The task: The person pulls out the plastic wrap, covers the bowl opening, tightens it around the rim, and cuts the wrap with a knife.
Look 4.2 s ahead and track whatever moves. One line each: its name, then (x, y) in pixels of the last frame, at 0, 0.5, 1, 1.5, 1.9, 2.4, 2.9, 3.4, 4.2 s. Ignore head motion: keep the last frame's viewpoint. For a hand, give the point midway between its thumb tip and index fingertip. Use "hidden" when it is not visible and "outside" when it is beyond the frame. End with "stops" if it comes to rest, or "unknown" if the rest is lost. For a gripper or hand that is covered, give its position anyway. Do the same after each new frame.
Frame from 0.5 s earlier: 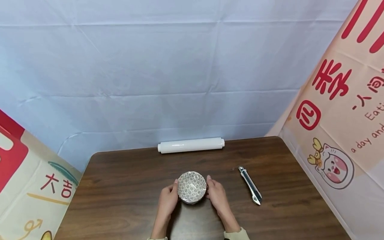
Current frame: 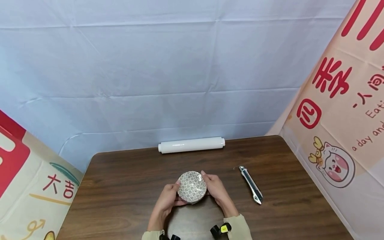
left hand: (188, 185) (187, 184) (187, 183) (186, 183) (182, 180) (179, 187) (183, 186) (183, 183) (182, 181)

